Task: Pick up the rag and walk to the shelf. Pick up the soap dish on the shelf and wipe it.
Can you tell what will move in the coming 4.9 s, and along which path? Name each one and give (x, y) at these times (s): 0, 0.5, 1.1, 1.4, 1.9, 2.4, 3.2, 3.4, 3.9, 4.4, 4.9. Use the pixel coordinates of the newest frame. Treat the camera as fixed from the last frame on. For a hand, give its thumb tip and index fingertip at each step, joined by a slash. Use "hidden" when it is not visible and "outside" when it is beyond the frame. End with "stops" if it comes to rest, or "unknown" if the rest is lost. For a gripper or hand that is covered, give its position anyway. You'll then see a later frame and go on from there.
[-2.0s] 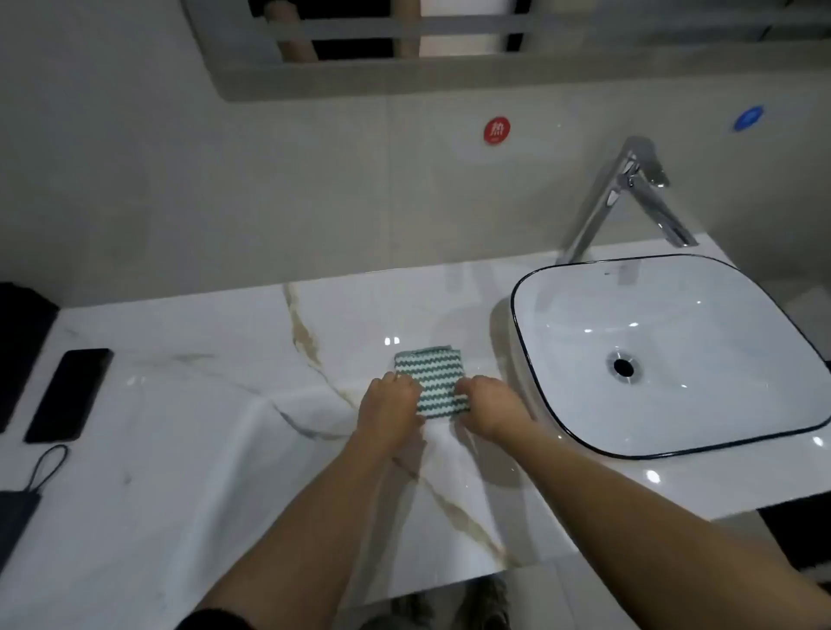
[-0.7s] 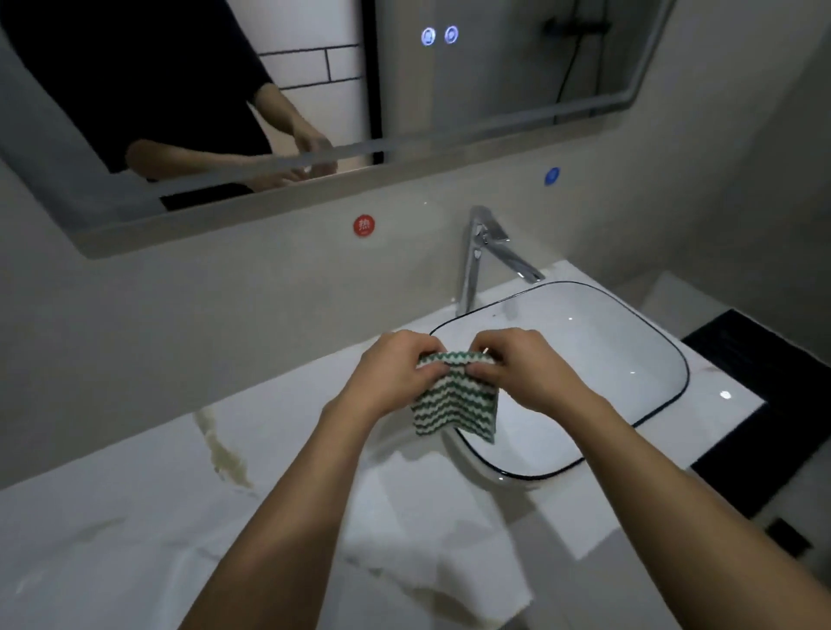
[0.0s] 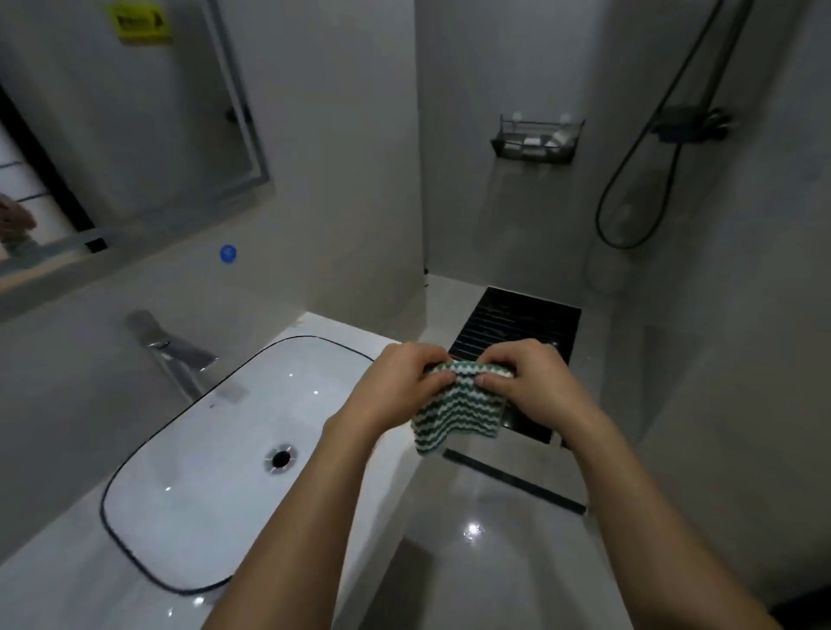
green and white zigzag rag: (460, 404) (599, 346) (564, 248) (555, 225) (542, 191) (542, 161) (535, 130) (536, 127) (528, 117) (515, 119) (515, 126)
left hand: (453, 370)/(451, 379) (598, 315)/(594, 321) (564, 225)/(560, 231) (554, 206)/(550, 211) (542, 173)/(536, 179) (540, 148)/(536, 154) (535, 120)/(534, 123) (537, 119)/(535, 122) (524, 109)/(520, 114) (513, 111)/(512, 116) (513, 119)/(512, 123)
right hand: (475, 380)/(475, 381) (616, 326)/(614, 328) (579, 234)/(579, 238) (569, 213)/(568, 214) (552, 183)/(552, 185) (550, 155)/(551, 153) (542, 125)/(541, 124) (542, 121)/(540, 121) (542, 116)/(541, 117) (537, 129)/(542, 136) (530, 139)/(540, 143)

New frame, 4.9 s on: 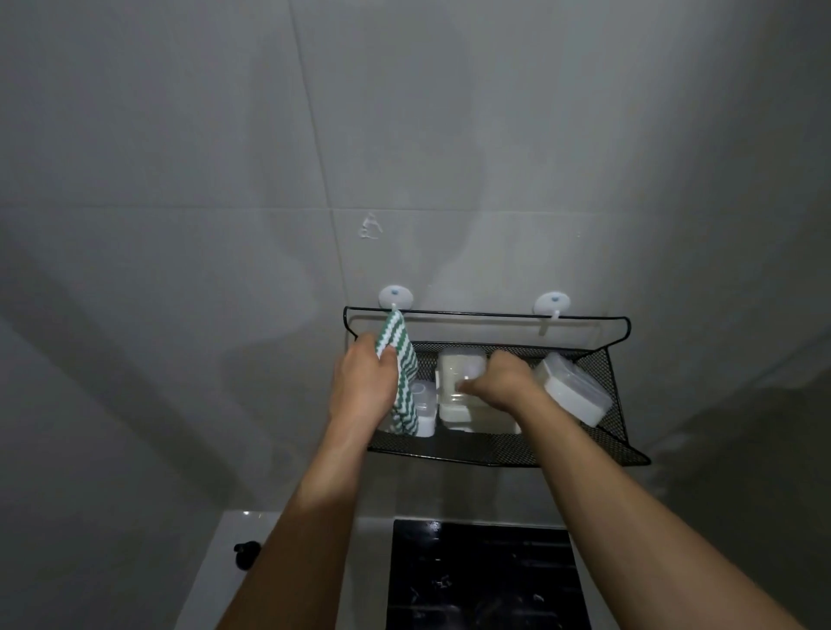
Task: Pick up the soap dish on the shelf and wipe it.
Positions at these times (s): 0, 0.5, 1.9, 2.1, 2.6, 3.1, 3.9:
green and white zigzag rag: (400, 370) (405, 365) (466, 341) (457, 320) (495, 307) (471, 310) (476, 351)
cream soap dish with clear lid: (462, 374) (464, 379) (493, 339) (488, 352) (498, 360) (521, 338) (527, 309)
left hand: (387, 342)/(383, 353) (390, 350)/(398, 336) (472, 349)/(468, 336) (467, 321)/(458, 297) (517, 298)/(525, 282) (494, 292)/(498, 270) (486, 325)/(468, 306)
right hand: (454, 382)/(482, 378) (463, 397)/(476, 368) (512, 348)/(492, 331) (503, 359)/(483, 337) (516, 360)/(500, 340) (543, 347)/(521, 321) (536, 317)/(544, 299)

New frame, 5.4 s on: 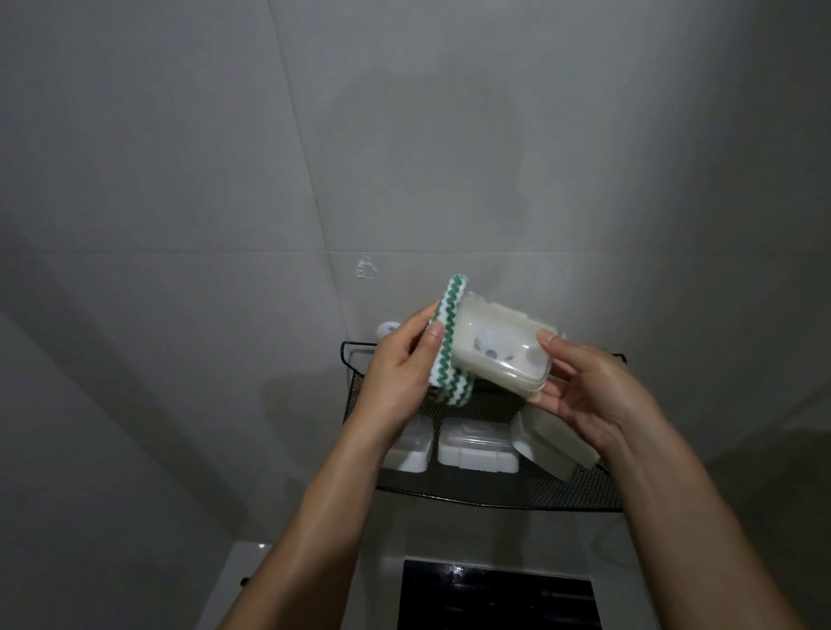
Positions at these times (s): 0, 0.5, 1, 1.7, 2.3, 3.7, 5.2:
green and white zigzag rag: (451, 344) (436, 332) (478, 362) (468, 364) (462, 392) (489, 327) (401, 351)
cream soap dish with clear lid: (503, 346) (486, 353) (509, 321) (500, 327) (498, 323) (508, 337) (485, 349)
left hand: (442, 325)/(452, 299) (436, 314)/(442, 292) (479, 370)/(462, 319) (463, 360)/(459, 319) (451, 374)/(440, 342) (505, 354)/(515, 321) (387, 335)/(387, 317)
right hand: (528, 340)/(526, 340) (515, 360)/(508, 356) (530, 338)/(522, 337) (513, 345)/(512, 334) (499, 358)/(515, 340) (517, 362)/(502, 332) (475, 362)/(497, 322)

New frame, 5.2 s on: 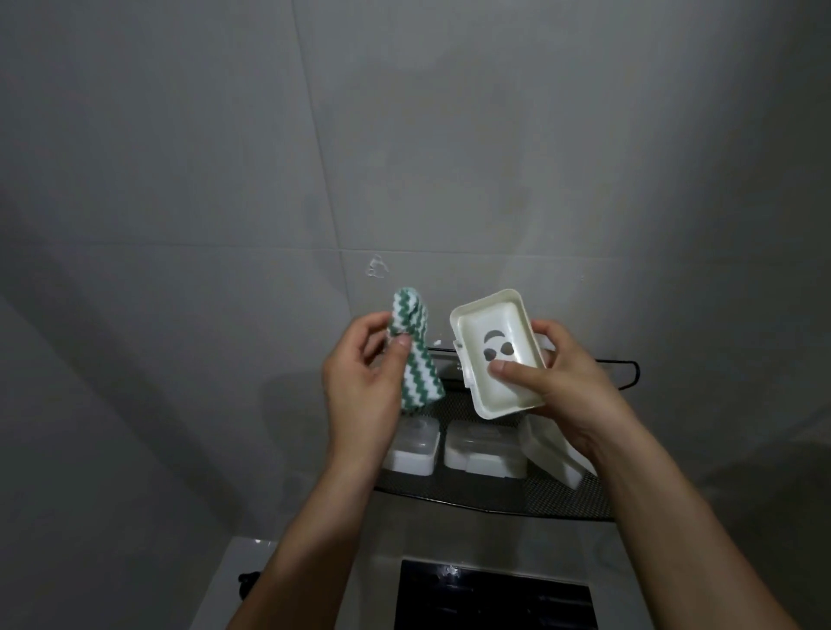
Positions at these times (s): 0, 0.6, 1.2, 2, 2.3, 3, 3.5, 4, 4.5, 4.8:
green and white zigzag rag: (414, 353) (456, 305) (450, 306) (471, 285) (459, 286) (467, 304) (466, 310) (471, 353) (481, 327) (476, 337)
cream soap dish with clear lid: (499, 353) (480, 345) (478, 340) (484, 340) (485, 334) (498, 338) (498, 335) (501, 326) (499, 337) (497, 317)
left hand: (400, 336)/(401, 318) (466, 336)/(465, 318) (474, 321)/(466, 279) (472, 313)/(489, 269) (453, 298)/(464, 260) (496, 326)/(530, 296) (494, 320)/(524, 285) (469, 292)/(495, 252) (493, 298)/(533, 263) (479, 279)/(502, 238)
right hand: (488, 366)/(511, 326) (491, 359)/(481, 321) (485, 361)/(479, 310) (500, 350)/(486, 306) (504, 376)/(501, 310) (523, 333)/(504, 313) (529, 310)/(501, 303) (530, 309)/(506, 300) (531, 284)/(499, 297) (520, 311)/(491, 288)

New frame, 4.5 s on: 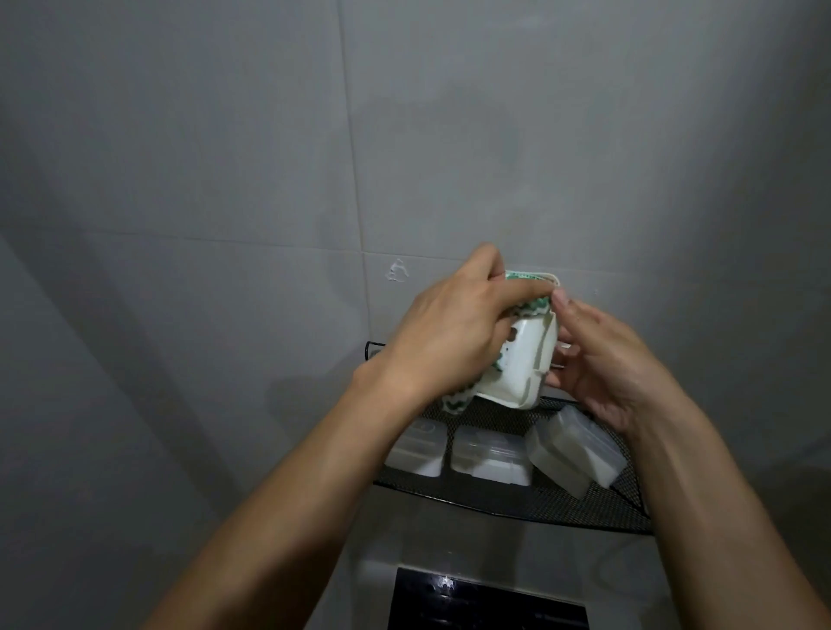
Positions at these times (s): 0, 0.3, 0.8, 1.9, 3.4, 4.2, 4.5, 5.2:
green and white zigzag rag: (500, 331) (494, 340) (522, 312) (537, 335) (542, 368) (459, 448) (437, 444) (437, 444)
cream soap dish with clear lid: (515, 342) (515, 322) (518, 306) (525, 314) (556, 327) (544, 360) (521, 353) (504, 357)
left hand: (513, 304)/(552, 273) (500, 286)/(523, 248) (534, 323)/(558, 299) (529, 354)/(542, 360) (512, 369)/(542, 371) (461, 442)/(457, 436) (458, 341)/(481, 363) (469, 372)/(455, 334)
right hand: (549, 292)/(518, 304) (538, 318)/(509, 295) (551, 287)/(505, 292) (554, 310)/(522, 319) (577, 341)/(565, 320) (560, 391)/(558, 354) (533, 392)/(532, 351) (538, 382)/(528, 338)

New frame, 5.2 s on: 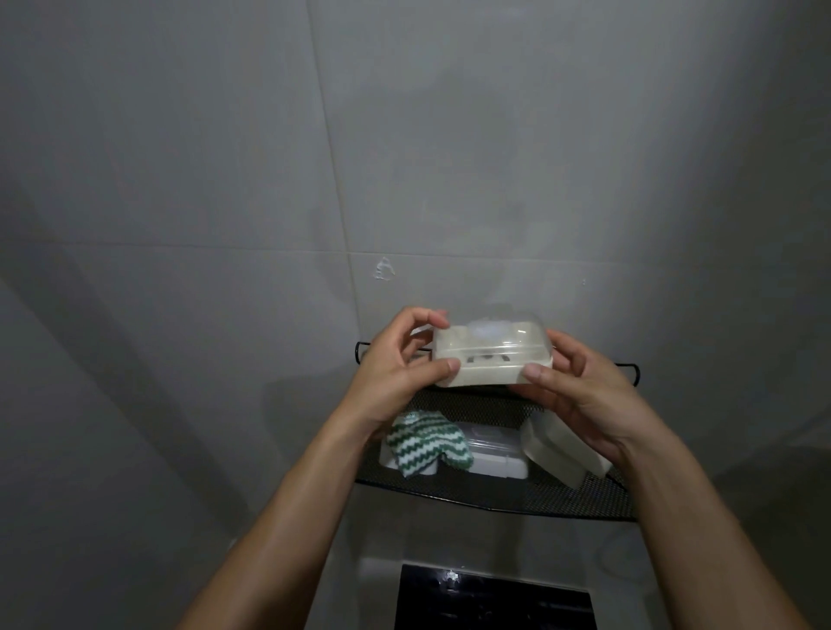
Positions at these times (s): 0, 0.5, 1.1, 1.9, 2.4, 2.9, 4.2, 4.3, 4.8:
green and white zigzag rag: (426, 442) (426, 442) (426, 442) (417, 352) (447, 341) (497, 364) (480, 363) (475, 357) (474, 359)
cream soap dish with clear lid: (493, 352) (489, 358) (510, 375) (508, 371) (492, 363) (476, 345) (508, 354) (511, 355) (508, 347)
left hand: (458, 369)/(444, 331) (424, 320)/(423, 318) (426, 412)/(438, 392) (407, 330)/(399, 332) (477, 354)/(465, 342) (499, 355)/(499, 336) (497, 389)/(505, 374) (491, 385)/(499, 369) (476, 370)/(479, 356)
right hand: (528, 375)/(517, 331) (523, 412)/(522, 332) (555, 387)/(533, 362) (541, 389)/(532, 360) (501, 381)/(497, 355) (507, 365)/(495, 338) (541, 362)/(520, 348) (549, 364)/(525, 349) (547, 358)/(525, 341)

